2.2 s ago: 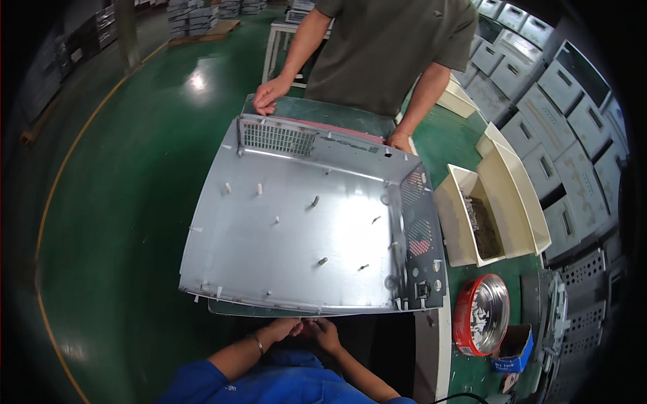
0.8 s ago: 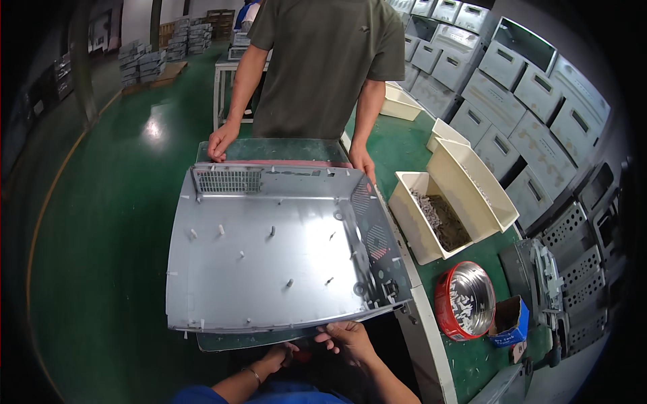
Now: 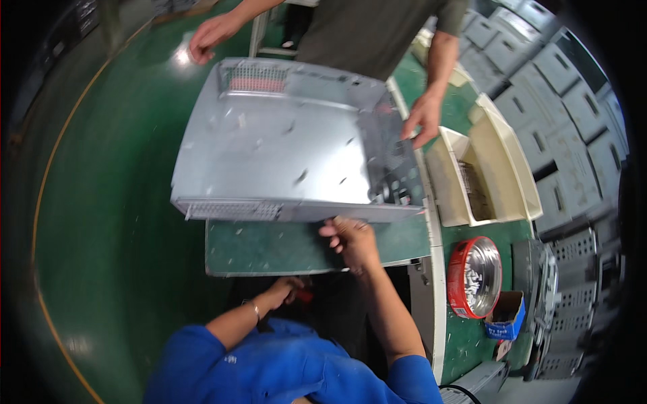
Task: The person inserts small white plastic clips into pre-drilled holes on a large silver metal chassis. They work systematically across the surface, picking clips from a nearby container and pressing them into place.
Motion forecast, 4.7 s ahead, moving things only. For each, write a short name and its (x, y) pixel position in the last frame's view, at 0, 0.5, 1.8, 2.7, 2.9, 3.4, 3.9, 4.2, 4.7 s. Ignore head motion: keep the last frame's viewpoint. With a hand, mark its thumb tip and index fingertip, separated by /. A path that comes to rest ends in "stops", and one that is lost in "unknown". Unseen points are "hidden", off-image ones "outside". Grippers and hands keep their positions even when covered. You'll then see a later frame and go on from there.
left hand: (298, 285)/(303, 286) (300, 284)/(305, 285) (290, 286)/(291, 294) (289, 288)/(290, 295) (289, 287)/(291, 295) (285, 289)/(287, 295) (280, 282)/(283, 288) (286, 272)/(289, 278) (283, 272)/(286, 272)
right hand: (337, 217)/(330, 223) (329, 230)/(324, 234) (227, 94)/(225, 91) (216, 82)/(215, 85) (214, 79)/(215, 89) (210, 80)/(211, 92) (234, 88)/(234, 91) (368, 195)/(363, 193) (499, 352)/(501, 349)

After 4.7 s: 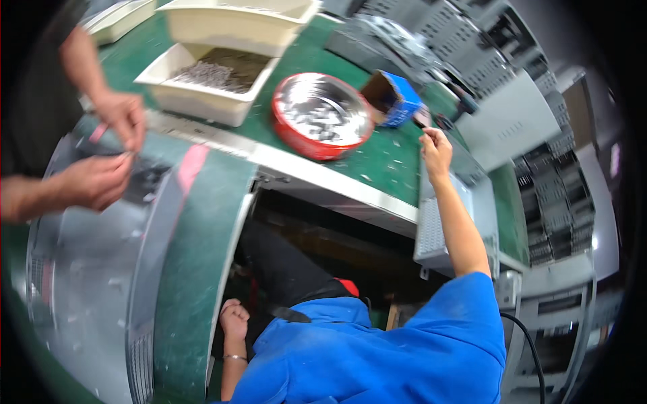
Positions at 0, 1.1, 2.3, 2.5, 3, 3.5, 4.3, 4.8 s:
silver metal chassis: (450, 222) (429, 226) (439, 226) (431, 230) (427, 232) (403, 227) (390, 218) (394, 218)
left hand: (236, 306)/(237, 302) (381, 238)/(382, 251) (404, 250)/(396, 262) (391, 254)/(385, 270) (371, 233)/(376, 253) (304, 215)/(331, 225) (310, 253)/(317, 265) (351, 301)/(354, 296)
right hand: (427, 136)/(425, 131) (485, 217)/(490, 220) (490, 230)/(490, 230) (485, 235)/(487, 235) (484, 227)/(470, 227) (478, 224)/(465, 221) (448, 155)/(452, 145) (443, 155)/(446, 143)

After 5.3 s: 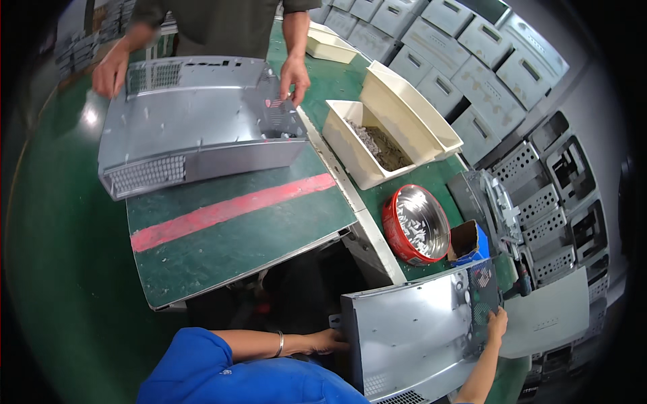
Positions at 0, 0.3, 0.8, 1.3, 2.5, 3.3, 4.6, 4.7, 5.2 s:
silver metal chassis: (420, 335) (415, 335) (457, 287) (300, 173) (215, 208) (218, 207) (262, 172) stops
small white plastic clip: hidden hidden hidden hidden hidden hidden (333, 158) (332, 165) (345, 169)
left hand: (351, 347)/(350, 348) (343, 345)/(346, 342) (360, 324)/(370, 305) (149, 180)/(166, 191) (111, 206)/(125, 214) (98, 174)/(105, 171) (343, 148)/(333, 153) (339, 154)/(334, 154) (337, 162)/(341, 159)
right hand: (490, 313)/(497, 307) (491, 316)/(497, 308) (565, 241)/(563, 244) (470, 137)/(469, 145) (325, 152)/(327, 154) (314, 147)/(319, 147) (337, 162)/(332, 164) (338, 165)/(333, 169) (345, 159)/(340, 168)

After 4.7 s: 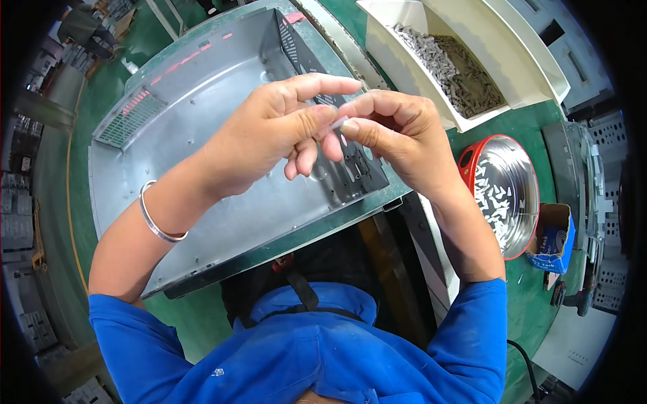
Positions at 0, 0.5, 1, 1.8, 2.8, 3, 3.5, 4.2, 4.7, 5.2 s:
small white plastic clip: (339, 122) (360, 133) hidden hidden hidden hidden hidden hidden hidden hidden
left hand: (344, 105)/(352, 94) (341, 121)/(351, 113) (341, 154)/(344, 150) (339, 155)/(340, 153) (347, 164)/(342, 154) (343, 163)/(337, 159) (343, 165)/(343, 157) (335, 167)/(342, 162) (338, 175)/(342, 167) (348, 175)/(351, 162)
right hand: (350, 124)/(345, 130) (360, 113)/(355, 129) (435, 138)/(424, 147) (419, 152)/(412, 159) (407, 160)/(401, 165) (405, 160)/(400, 166) (404, 161)/(400, 166) (403, 165)/(398, 169) (406, 168)/(402, 171) (406, 162)/(402, 164)

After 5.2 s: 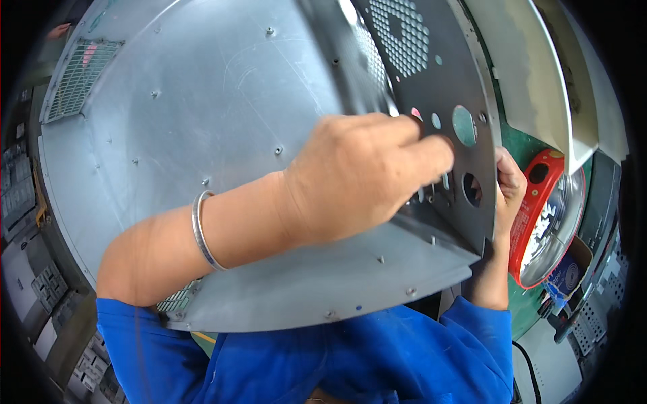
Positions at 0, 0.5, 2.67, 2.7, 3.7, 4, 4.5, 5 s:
left hand: (414, 176)/(426, 160) (363, 191)/(379, 190) (420, 187)/(437, 184) (419, 189)/(436, 187) (412, 214)/(415, 191) (335, 369)/(348, 369) (303, 325)/(309, 319) (285, 289)/(291, 287)
right hand: (481, 158)/(474, 155) (476, 150)/(470, 148) (471, 158)/(467, 154) (471, 158)/(467, 154) (559, 201)/(558, 183) (519, 214)/(529, 185) (514, 216)/(511, 201) (574, 222)/(572, 216)

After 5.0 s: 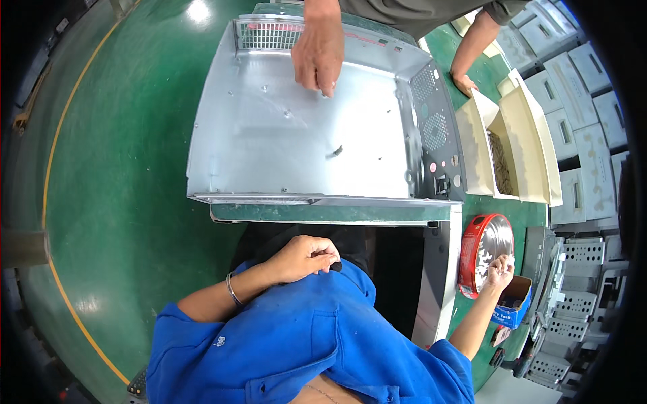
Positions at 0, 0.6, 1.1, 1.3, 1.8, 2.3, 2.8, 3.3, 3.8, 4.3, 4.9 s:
handful of white plastic clips: (497, 265) (498, 260) (412, 256) (334, 248) (352, 265) (362, 246) (391, 244) (420, 241) (426, 250) (424, 254) (475, 238)
left hand: (334, 259)/(334, 263) (330, 259)/(332, 264) (357, 230)/(375, 252) (342, 233)/(351, 239) (364, 229)/(373, 240) (377, 231)/(379, 248) (437, 241)/(429, 247) (436, 225)/(443, 223) (426, 236)/(430, 231) (419, 228)/(417, 225) (419, 170)/(423, 172)
right hand: (511, 262)/(509, 258) (514, 248)/(509, 251) (385, 239)/(379, 242) (330, 249)/(333, 243) (354, 268)/(347, 248) (439, 232)/(426, 225) (439, 222)/(430, 214) (435, 226)/(429, 209) (437, 223)/(423, 204) (427, 225)/(418, 210) (486, 226)/(486, 216)

